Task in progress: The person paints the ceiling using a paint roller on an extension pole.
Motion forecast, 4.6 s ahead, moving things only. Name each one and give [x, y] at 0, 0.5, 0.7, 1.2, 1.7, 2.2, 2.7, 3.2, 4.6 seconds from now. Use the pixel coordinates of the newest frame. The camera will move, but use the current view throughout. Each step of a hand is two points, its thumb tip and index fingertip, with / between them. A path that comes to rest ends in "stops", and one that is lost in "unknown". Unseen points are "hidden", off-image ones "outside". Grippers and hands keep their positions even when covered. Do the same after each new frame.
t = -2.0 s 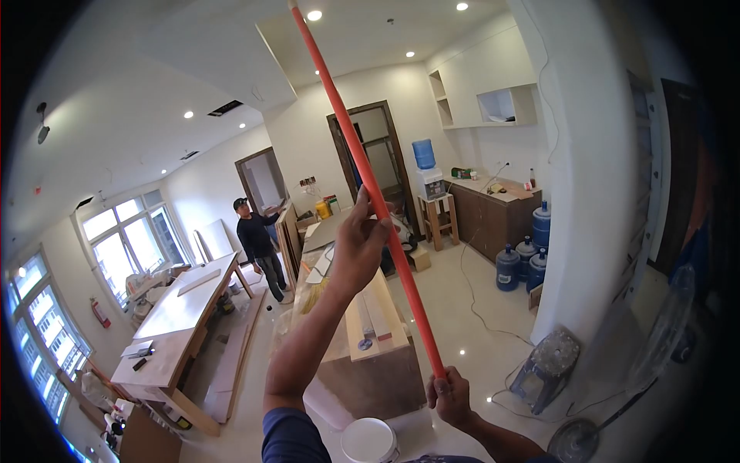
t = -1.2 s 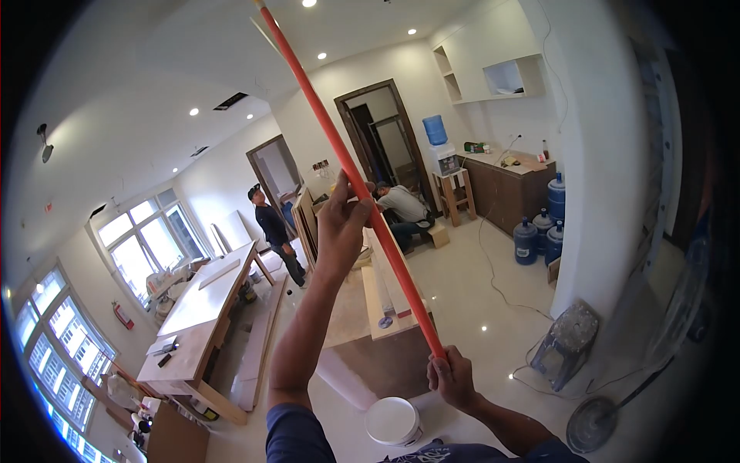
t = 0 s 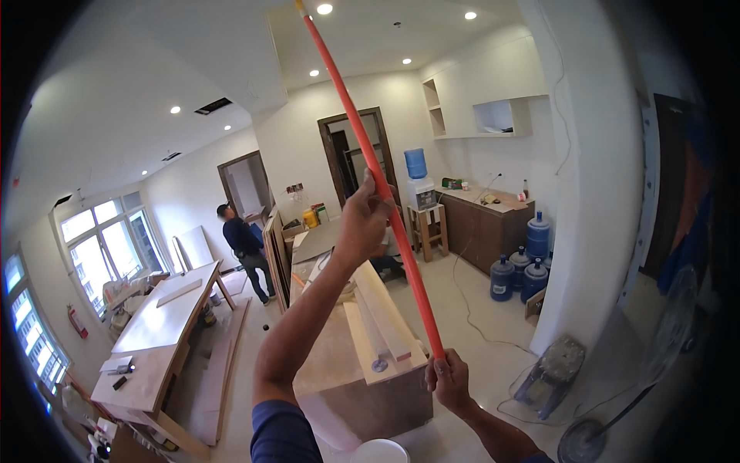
paint roller on red extension pole: [379, 181] [418, 216] [424, 232] [382, 231] [325, 183] [321, 169] [356, 221] [344, 252] [289, 214]
left hand: [389, 199]/[374, 172] [442, 270]/[405, 213] [450, 283]/[413, 220] [404, 281]/[373, 219] [338, 202]/[338, 180] [332, 182]/[333, 167] [372, 271]/[341, 222] [363, 310]/[330, 247] [300, 241]/[288, 201]
right hand: [438, 357]/[432, 364] [473, 434]/[466, 433] [476, 447]/[468, 446] [455, 452]/[449, 451] [402, 389]/[398, 396] [388, 349]/[384, 359] [423, 425]/[421, 424] [423, 455]/[419, 450] [369, 419]/[369, 421]

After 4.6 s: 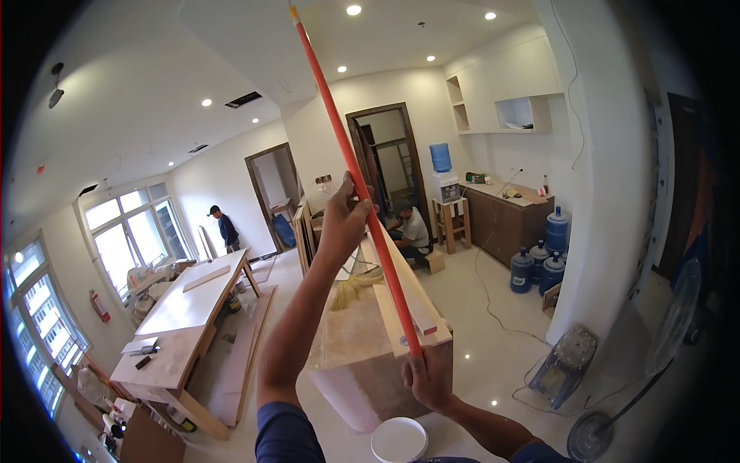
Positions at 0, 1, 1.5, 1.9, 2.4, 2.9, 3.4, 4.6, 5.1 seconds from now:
paint roller on red extension pole: [358, 181] [349, 207] [331, 168] [338, 184] [353, 218] [327, 212] [289, 180] [262, 246] [245, 197]
left hand: [367, 201]/[355, 172] [359, 239]/[343, 199] [335, 175]/[333, 156] [346, 202]/[334, 173] [369, 250]/[348, 210] [337, 236]/[323, 199] [297, 191]/[293, 170] [268, 286]/[252, 240] [257, 206]/[255, 176]
right hand: [411, 354]/[410, 360] [411, 391]/[411, 392] [381, 320]/[381, 330] [395, 354]/[395, 360] [420, 404]/[418, 404] [394, 392]/[393, 393] [338, 328]/[340, 336] [342, 434]/[343, 435] [302, 368]/[305, 373]

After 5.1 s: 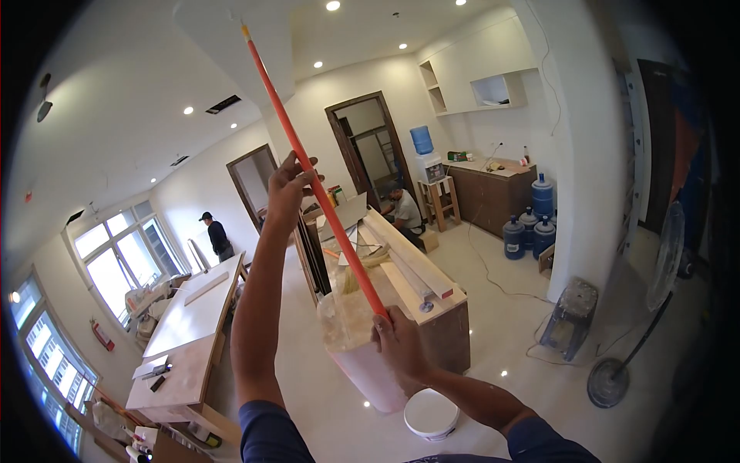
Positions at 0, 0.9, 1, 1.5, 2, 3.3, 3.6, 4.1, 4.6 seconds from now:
paint roller on red extension pole: [304, 162] [291, 211] [289, 215] [280, 185] [277, 177] [266, 196] [263, 183] [254, 235] [241, 250]
left hand: [311, 172]/[300, 149] [307, 245]/[288, 208] [305, 248]/[285, 210] [287, 203]/[280, 174] [284, 184]/[280, 165] [276, 208]/[272, 185] [275, 192]/[274, 176] [266, 257]/[254, 227] [250, 272]/[240, 240]
right hand: [376, 315]/[376, 323] [380, 396]/[379, 395] [378, 399]/[379, 398] [357, 355]/[358, 359] [344, 328]/[346, 333] [340, 344]/[345, 349] [327, 315]/[332, 322] [338, 388]/[343, 389] [329, 401]/[334, 402]

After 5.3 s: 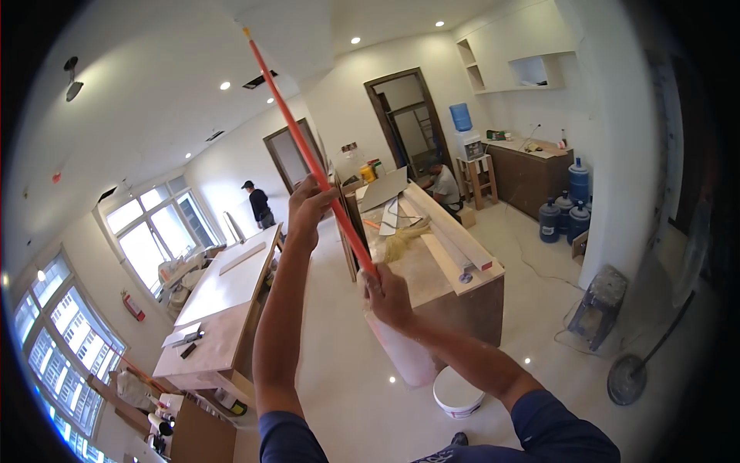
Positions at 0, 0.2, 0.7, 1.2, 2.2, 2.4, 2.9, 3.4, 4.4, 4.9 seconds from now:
paint roller on red extension pole: [319, 177] [319, 180] [368, 170] [504, 161] [566, 87] [572, 85] [578, 77] [552, 66] [570, 83] [568, 84]
left hand: [334, 189]/[331, 179] [333, 189]/[332, 181] [375, 175]/[378, 163] [521, 173]/[514, 159] [577, 92]/[567, 84] [583, 89]/[573, 81] [586, 82]/[582, 80] [547, 68]/[544, 67] [587, 95]/[573, 79] [586, 97]/[573, 82]
right hand: [365, 274]/[369, 280] [379, 306]/[381, 310] [453, 382]/[452, 382] [532, 380]/[528, 382] [603, 232]/[599, 232] [610, 222]/[607, 222] [618, 204]/[615, 203] [594, 172]/[592, 171] [608, 210]/[606, 209] [608, 215]/[606, 212]

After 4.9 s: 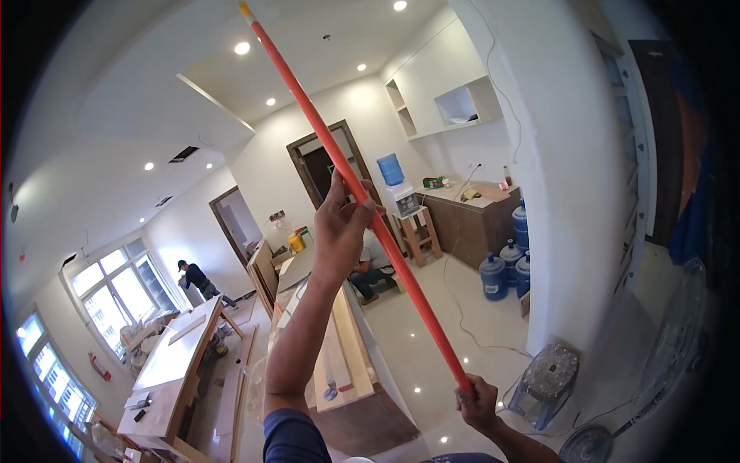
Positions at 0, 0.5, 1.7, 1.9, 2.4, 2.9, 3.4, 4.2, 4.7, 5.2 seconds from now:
paint roller on red extension pole: [348, 175] [325, 162] [326, 186] [325, 186] [322, 198] [304, 192] [297, 179] [297, 222] [310, 235] [327, 218]
left hand: [372, 201]/[351, 168] [338, 170]/[334, 156] [337, 212]/[322, 181] [338, 214]/[320, 183] [334, 226]/[318, 194] [313, 211]/[301, 185] [304, 183]/[302, 172] [303, 235]/[303, 218] [318, 249]/[315, 229] [340, 232]/[342, 223]
right hand: [455, 391]/[458, 381] [422, 350]/[426, 343] [430, 393]/[434, 386] [431, 398]/[434, 391] [428, 404]/[432, 395] [406, 385]/[410, 377] [372, 327]/[376, 324] [390, 399]/[394, 389] [409, 408]/[414, 398] [419, 400]/[423, 392]

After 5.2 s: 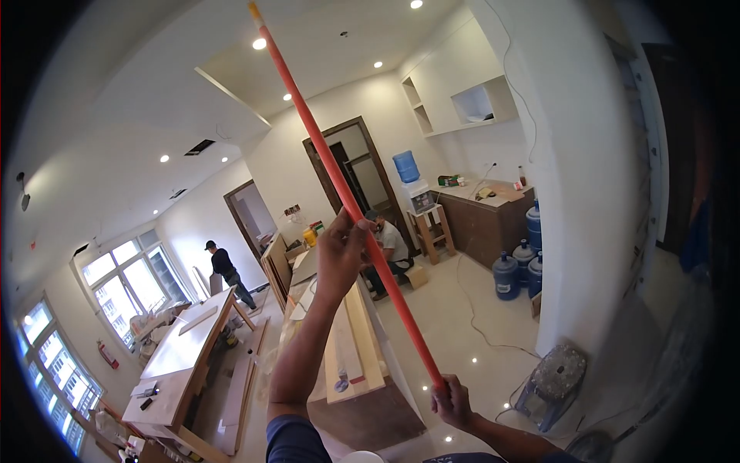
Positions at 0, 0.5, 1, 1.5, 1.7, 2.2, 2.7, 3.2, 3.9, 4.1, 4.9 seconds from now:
paint roller on red extension pole: [351, 207] [352, 206] [350, 171] [359, 163] [366, 155] [394, 175] [421, 189] [427, 183] [412, 159] [397, 145] [406, 153]
left hand: [365, 220]/[367, 212] [363, 212]/[366, 207] [355, 173]/[359, 172] [366, 169]/[364, 158] [373, 163]/[371, 151] [414, 198]/[398, 171] [448, 224]/[418, 185] [451, 212]/[423, 176] [423, 172]/[417, 158] [403, 154]/[401, 146] [416, 165]/[407, 149]
right hand: [433, 390]/[436, 382] [428, 381]/[432, 373] [424, 326]/[425, 323] [428, 303]/[428, 304] [435, 301]/[436, 300] [470, 351]/[471, 345] [487, 377]/[486, 371] [498, 367]/[496, 361] [485, 321]/[483, 318] [469, 292]/[467, 292] [481, 313]/[479, 311]

